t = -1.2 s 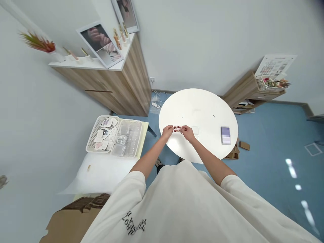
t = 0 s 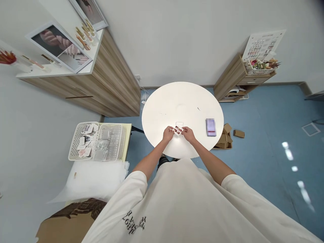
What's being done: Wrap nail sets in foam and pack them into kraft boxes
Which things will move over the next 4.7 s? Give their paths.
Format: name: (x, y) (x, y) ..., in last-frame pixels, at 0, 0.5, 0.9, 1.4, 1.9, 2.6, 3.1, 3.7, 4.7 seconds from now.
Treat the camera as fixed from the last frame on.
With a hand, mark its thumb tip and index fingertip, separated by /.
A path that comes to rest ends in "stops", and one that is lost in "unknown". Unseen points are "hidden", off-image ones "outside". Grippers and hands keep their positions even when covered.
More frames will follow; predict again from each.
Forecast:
card of dark red press-on nails: (178, 130) (178, 131) (180, 132) (179, 130) (179, 130) (179, 130) (178, 129) (178, 130) (158, 126)
clear plastic nail case: (179, 127) (179, 127) (179, 127) (179, 127) (179, 130) (179, 129) (178, 131) (178, 131) (159, 127)
left hand: (174, 132)/(174, 130) (177, 129)/(178, 128) (173, 137)/(173, 133) (174, 136)/(174, 132) (176, 129)/(175, 124) (175, 129)/(176, 125) (174, 136)/(175, 131) (174, 145)/(178, 137) (155, 140)/(158, 132)
right hand: (183, 132)/(181, 129) (180, 133)/(179, 134) (184, 134)/(183, 135) (185, 134)/(183, 133) (184, 129)/(184, 125) (184, 123)/(182, 124) (182, 132)/(182, 130) (182, 142)/(181, 134) (161, 138)/(160, 130)

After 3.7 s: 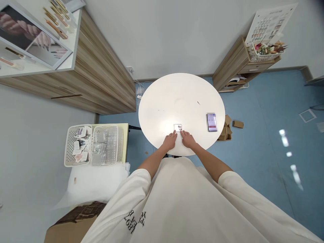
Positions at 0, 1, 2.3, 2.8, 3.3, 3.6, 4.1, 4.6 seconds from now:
card of dark red press-on nails: (178, 128) (156, 125) stops
clear plastic nail case: (178, 128) (156, 125) stops
left hand: (174, 143)/(178, 135) (154, 139)/(157, 131) (160, 178)/(161, 167) (133, 189)/(133, 179) (119, 194)/(121, 186) (119, 197)/(121, 188) (118, 197)/(120, 189) (117, 194)/(120, 185)
right hand: (183, 140)/(181, 131) (160, 136)/(159, 128) (173, 165)/(171, 157) (148, 177)/(147, 171) (125, 185)/(125, 178) (122, 184)/(122, 177) (122, 182)/(122, 176) (124, 180)/(124, 177)

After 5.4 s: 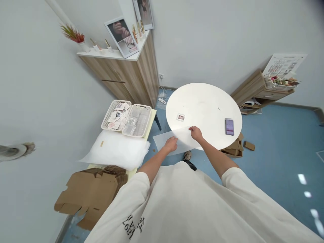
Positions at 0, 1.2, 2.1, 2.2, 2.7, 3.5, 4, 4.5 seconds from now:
card of dark red press-on nails: (181, 117) (181, 117) (181, 117) (181, 117) (182, 117) (198, 118) stops
clear plastic nail case: (181, 117) (181, 117) (181, 117) (181, 117) (182, 117) (198, 118) stops
white foam sheet: (178, 140) (201, 122) (198, 120) (198, 120) (199, 118) (199, 118) (200, 116) (199, 115)
left hand: (175, 143)/(178, 140) (201, 130)/(198, 124) (192, 129)/(196, 126) (193, 130)/(197, 126) (180, 118)/(184, 116) (195, 119)/(199, 116) (197, 120)/(200, 118) (197, 117)/(198, 115)
right hand: (193, 131)/(189, 129) (207, 131)/(203, 128) (203, 128)/(201, 124) (202, 129)/(200, 125) (202, 130)/(200, 127) (204, 131)/(202, 128) (204, 130)/(201, 129) (204, 126)/(203, 126)

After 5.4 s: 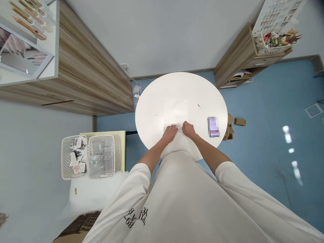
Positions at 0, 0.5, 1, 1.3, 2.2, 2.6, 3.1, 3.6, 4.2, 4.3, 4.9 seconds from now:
white foam sheet: (176, 123) (179, 124) (176, 132) (175, 132) (175, 126) (176, 128) (178, 132) (174, 130) (172, 131) (172, 130) (170, 133)
left hand: (173, 134)/(178, 130) (174, 134)/(177, 129) (173, 147)/(175, 144) (173, 148)/(175, 144) (172, 137)/(174, 132) (172, 139)/(175, 130) (173, 140)/(175, 131) (172, 145)/(177, 138) (169, 144)/(175, 137) (169, 144)/(175, 138) (165, 138)/(161, 134)
right hand: (184, 126)/(184, 127) (186, 134)/(183, 130) (181, 147)/(176, 144) (180, 147)/(177, 145) (179, 134)/(177, 133) (179, 131)/(178, 128) (184, 136)/(188, 135) (184, 138)/(185, 136) (177, 139)/(177, 133) (177, 138)/(176, 133) (176, 139)/(174, 135)

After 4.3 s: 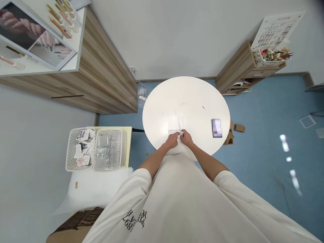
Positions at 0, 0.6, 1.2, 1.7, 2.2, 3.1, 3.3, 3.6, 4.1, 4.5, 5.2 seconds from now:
white foam sheet: (177, 129) (175, 132) (176, 129) (179, 126) (180, 127) (179, 136) (180, 134) (178, 130) (177, 129) (179, 131) (165, 130)
left hand: (175, 141)/(180, 135) (170, 136)/(167, 132) (175, 136)/(172, 134) (180, 136)/(179, 134) (178, 136)/(180, 133) (179, 145)/(180, 138) (178, 145)/(180, 139) (177, 137)/(177, 133) (177, 144)/(181, 135) (177, 144)/(181, 135) (163, 142)/(166, 133)
right hand: (182, 136)/(181, 131) (181, 137)/(179, 133) (182, 138)/(179, 134) (184, 138)/(180, 134) (185, 139)/(181, 135) (184, 144)/(181, 140) (183, 144)/(181, 140) (182, 135)/(181, 134) (182, 130)/(181, 128) (185, 137)/(182, 131) (170, 137)/(167, 130)

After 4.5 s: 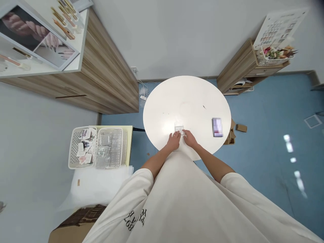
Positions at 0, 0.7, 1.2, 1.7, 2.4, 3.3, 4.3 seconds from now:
white foam sheet: (180, 130) (166, 129) (158, 129) stops
flat kraft box blank: (70, 232) (70, 232) (70, 232) (70, 232) (70, 232) (70, 232) (86, 224)
left hand: (177, 143)/(182, 134) (163, 141)/(167, 132) (155, 141)/(159, 131) (160, 142)/(162, 134) (179, 166)/(179, 157) (137, 205)/(133, 196) outside
right hand: (185, 136)/(183, 130) (171, 136)/(168, 129) (166, 139)/(162, 130) (176, 142)/(174, 135) (191, 160)/(187, 154) (146, 188)/(141, 185) outside/(100, 238)

